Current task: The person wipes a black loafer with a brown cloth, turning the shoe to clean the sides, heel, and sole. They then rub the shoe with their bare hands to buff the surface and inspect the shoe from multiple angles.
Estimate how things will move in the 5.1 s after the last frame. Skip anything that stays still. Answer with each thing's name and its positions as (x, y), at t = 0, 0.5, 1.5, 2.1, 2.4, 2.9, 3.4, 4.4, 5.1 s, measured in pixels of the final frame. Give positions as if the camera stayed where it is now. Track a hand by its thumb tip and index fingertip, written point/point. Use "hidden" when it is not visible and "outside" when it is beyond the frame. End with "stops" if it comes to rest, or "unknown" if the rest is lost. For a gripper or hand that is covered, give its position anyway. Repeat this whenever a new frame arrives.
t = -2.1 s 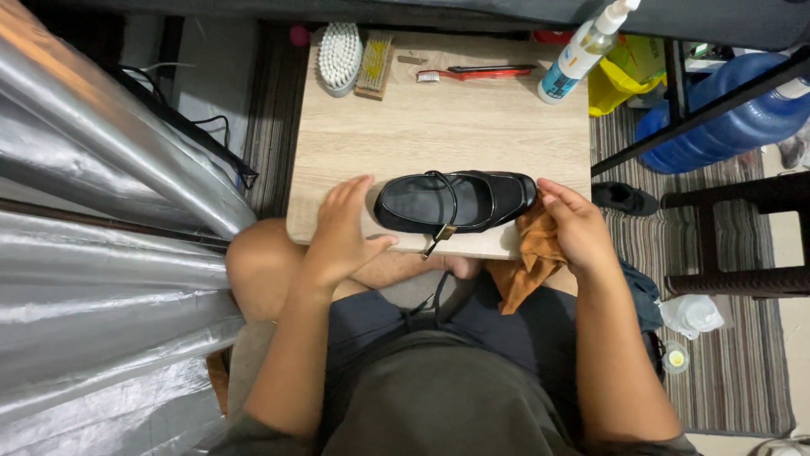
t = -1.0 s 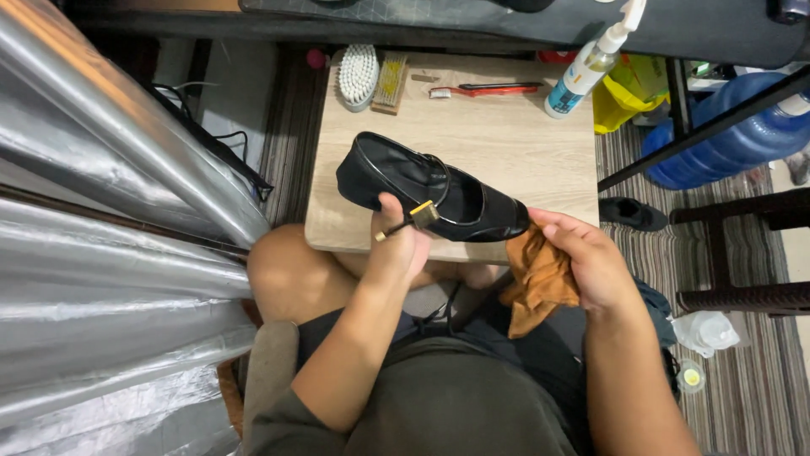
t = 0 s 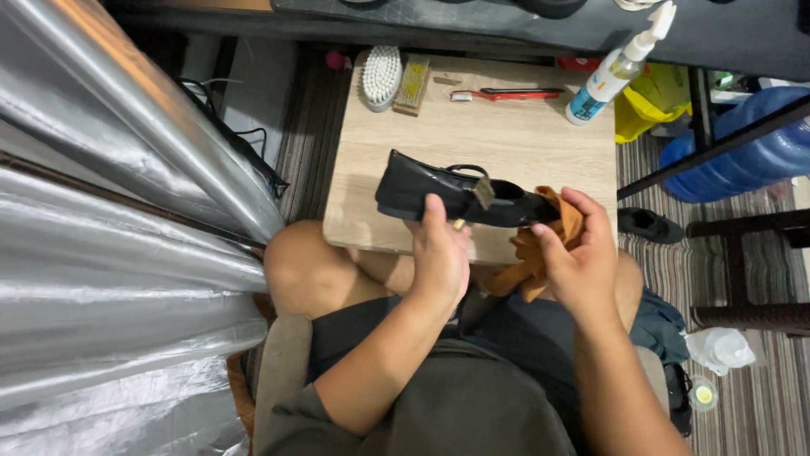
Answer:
black strapped loafer with gold buckle: (462, 195) (467, 198) (489, 213) (478, 204) (455, 187) (470, 200) (484, 235) (458, 224) (455, 232)
orange-brown cloth: (538, 247) (558, 259) (495, 232) (486, 280) (546, 273) (594, 288) (665, 236) (543, 222) (466, 202)
left hand: (435, 206)/(438, 198) (461, 199)/(426, 175) (462, 207)/(443, 199) (430, 192)/(444, 201) (394, 180)/(416, 159) (391, 188)/(445, 165) (423, 194)/(472, 192) (417, 206)/(412, 169) (443, 211)/(446, 213)
right hand: (538, 229)/(570, 190) (575, 246)/(604, 209) (484, 262)/(470, 235) (495, 289)/(489, 254) (574, 268)/(579, 230) (635, 270)/(619, 243) (728, 254)/(721, 199) (542, 213)/(539, 203) (475, 213)/(475, 203)

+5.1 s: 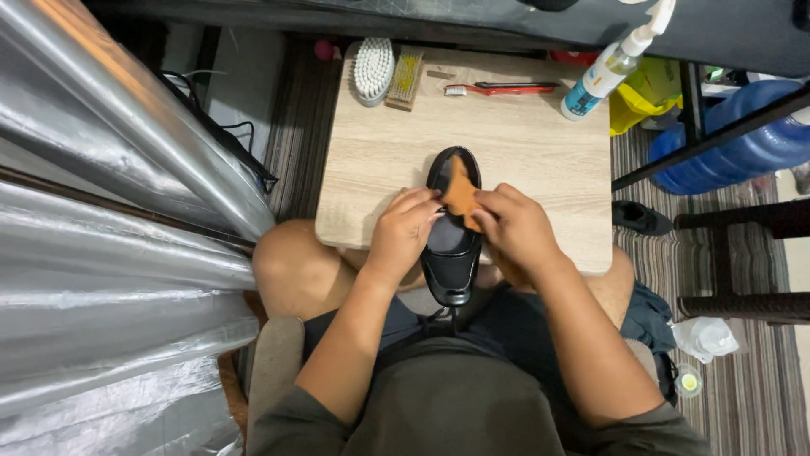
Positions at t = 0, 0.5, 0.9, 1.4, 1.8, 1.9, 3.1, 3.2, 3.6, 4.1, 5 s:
black strapped loafer with gold buckle: (452, 231) (451, 231) (450, 245) (452, 243) (465, 232) (467, 229) (486, 221) (482, 217) (457, 209) (451, 227) (461, 221)
orange-brown cloth: (462, 199) (467, 207) (441, 202) (429, 204) (506, 222) (520, 229) (519, 223) (515, 224) (535, 219) (480, 203) (488, 208)
left hand: (440, 210)/(442, 211) (434, 209)/(439, 206) (435, 208)/(430, 200) (429, 213)/(424, 202) (435, 217)/(399, 188) (437, 217)/(408, 205) (501, 218)/(468, 196) (507, 221)/(471, 193) (444, 247)/(453, 188) (446, 212)/(457, 205) (447, 244)/(473, 215)
right hand: (471, 211)/(471, 200) (481, 211)/(480, 199) (446, 213)/(452, 202) (452, 218)/(451, 207) (513, 210)/(506, 200) (521, 209)/(516, 200) (523, 197)/(522, 203) (520, 198)/(520, 203) (546, 200)/(537, 195) (478, 210)/(485, 194) (476, 190)/(480, 178)

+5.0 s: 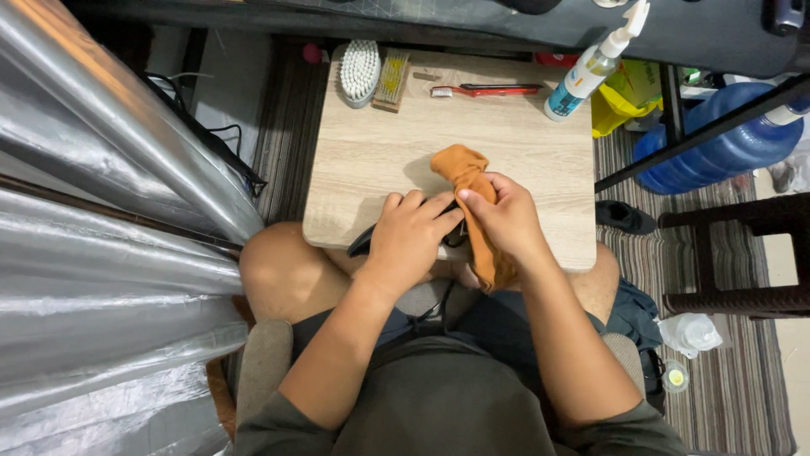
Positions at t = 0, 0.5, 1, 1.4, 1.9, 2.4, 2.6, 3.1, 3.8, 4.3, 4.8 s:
black strapped loafer with gold buckle: (449, 222) (451, 217) (453, 220) (453, 219) (452, 217) (447, 219) (450, 218) (454, 215) (436, 205) (404, 182) (371, 182)
orange-brown cloth: (476, 209) (481, 212) (485, 211) (484, 214) (502, 216) (486, 213) (501, 215) (497, 208) (479, 215) (447, 248) (418, 243)
left hand: (436, 244)/(461, 215) (448, 215)/(459, 212) (444, 216)/(458, 211) (445, 218)/(456, 215) (443, 227)/(453, 221) (449, 237)/(460, 228) (447, 234)/(459, 225) (435, 223)/(447, 198) (431, 174)/(429, 192) (401, 169)/(407, 174) (374, 177)/(404, 171)
right hand: (464, 191)/(468, 179) (476, 183)/(474, 180) (479, 190)/(488, 183) (467, 190)/(482, 186) (497, 180)/(507, 180) (476, 189)/(474, 181) (490, 183)/(487, 178) (504, 180)/(503, 172) (487, 201)/(488, 182) (462, 232)/(458, 219) (411, 275)/(394, 257)

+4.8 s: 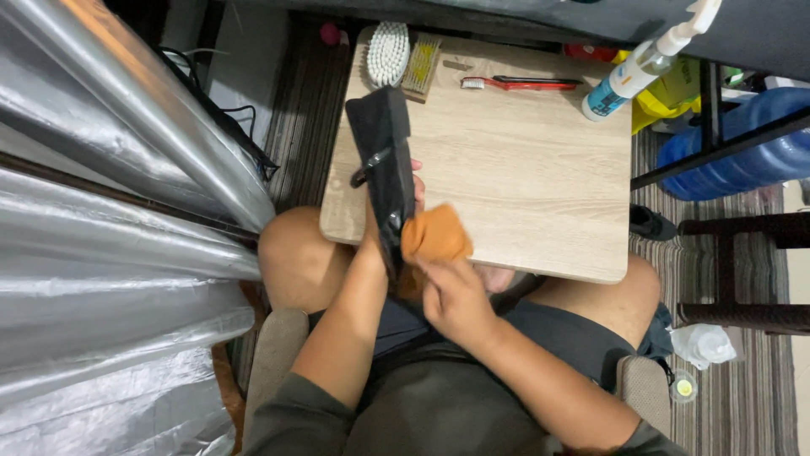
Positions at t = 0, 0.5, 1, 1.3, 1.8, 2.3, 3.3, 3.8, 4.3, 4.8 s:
black strapped loafer with gold buckle: (387, 175) (423, 176) (421, 183) (421, 186) (429, 191) (461, 194) (483, 203) (528, 219) (542, 225) (525, 227)
orange-brown cloth: (433, 241) (496, 182) (511, 162) stops
left hand: (391, 171)/(422, 165) (414, 163)/(413, 160) (408, 174)/(411, 168) (410, 174)/(413, 170) (416, 183)/(416, 172) (429, 193)/(442, 172) (425, 169)/(412, 173) (426, 168)/(435, 181) (459, 210)/(456, 151) (438, 190)/(443, 166)
right hand: (426, 275)/(410, 255) (525, 167)/(539, 137) (428, 297)/(435, 281) (442, 313)/(444, 275) (444, 344)/(468, 328) (446, 290)/(527, 202) (569, 258)/(539, 216) (640, 264)/(624, 229) (645, 253)/(655, 203) (596, 290)/(615, 245)

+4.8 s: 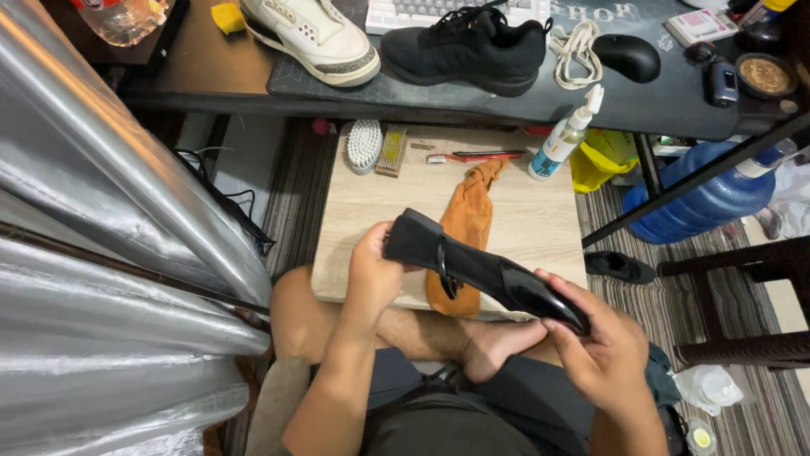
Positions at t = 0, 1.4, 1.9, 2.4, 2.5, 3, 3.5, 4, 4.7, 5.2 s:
black strapped loafer with gold buckle: (485, 271) (456, 300) (463, 295) (479, 283) (481, 281) (482, 278) (487, 282) (479, 282) (489, 299) (478, 283)
left hand: (410, 247)/(412, 226) (390, 316)/(397, 280) (412, 321)/(408, 280) (413, 264)/(402, 254) (392, 243)/(395, 241) (393, 285)/(404, 246) (430, 313)/(422, 260) (403, 283)/(411, 245) (367, 305)/(412, 271) (351, 264)/(396, 245)
right hand: (548, 320)/(555, 278) (513, 301)/(558, 240) (565, 290)/(552, 244) (560, 287)/(567, 244) (561, 286)/(574, 247) (561, 304)/(590, 235) (539, 308)/(599, 229) (577, 277)/(581, 248) (584, 275)/(591, 255) (576, 276)/(575, 240)

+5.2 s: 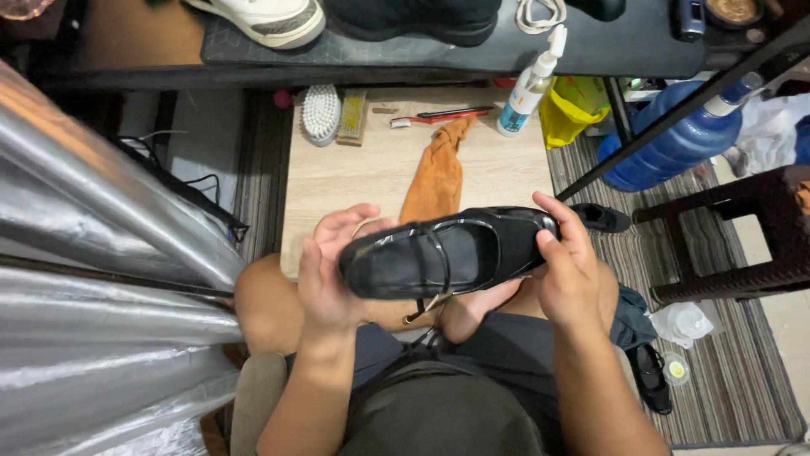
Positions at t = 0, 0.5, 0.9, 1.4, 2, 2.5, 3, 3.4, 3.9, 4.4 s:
black strapped loafer with gold buckle: (448, 253) (458, 258) (463, 250) (466, 248) (460, 248) (446, 239) (467, 243) (459, 237) (460, 231) (478, 229)
left hand: (310, 247)/(357, 222) (328, 255)/(378, 215) (371, 230)/(397, 227) (392, 235)/(410, 235) (385, 227)/(401, 227) (367, 231)/(384, 233) (389, 237)/(406, 238) (373, 226)/(394, 229) (367, 221)/(390, 227) (375, 233)/(414, 233)
right hand: (548, 235)/(546, 199) (560, 235)/(557, 197) (555, 230)/(572, 195) (444, 272)/(468, 272) (486, 254)/(482, 252) (550, 240)/(555, 242) (477, 259)/(476, 255) (526, 239)/(531, 248) (582, 219)/(620, 191) (494, 227)/(511, 203)

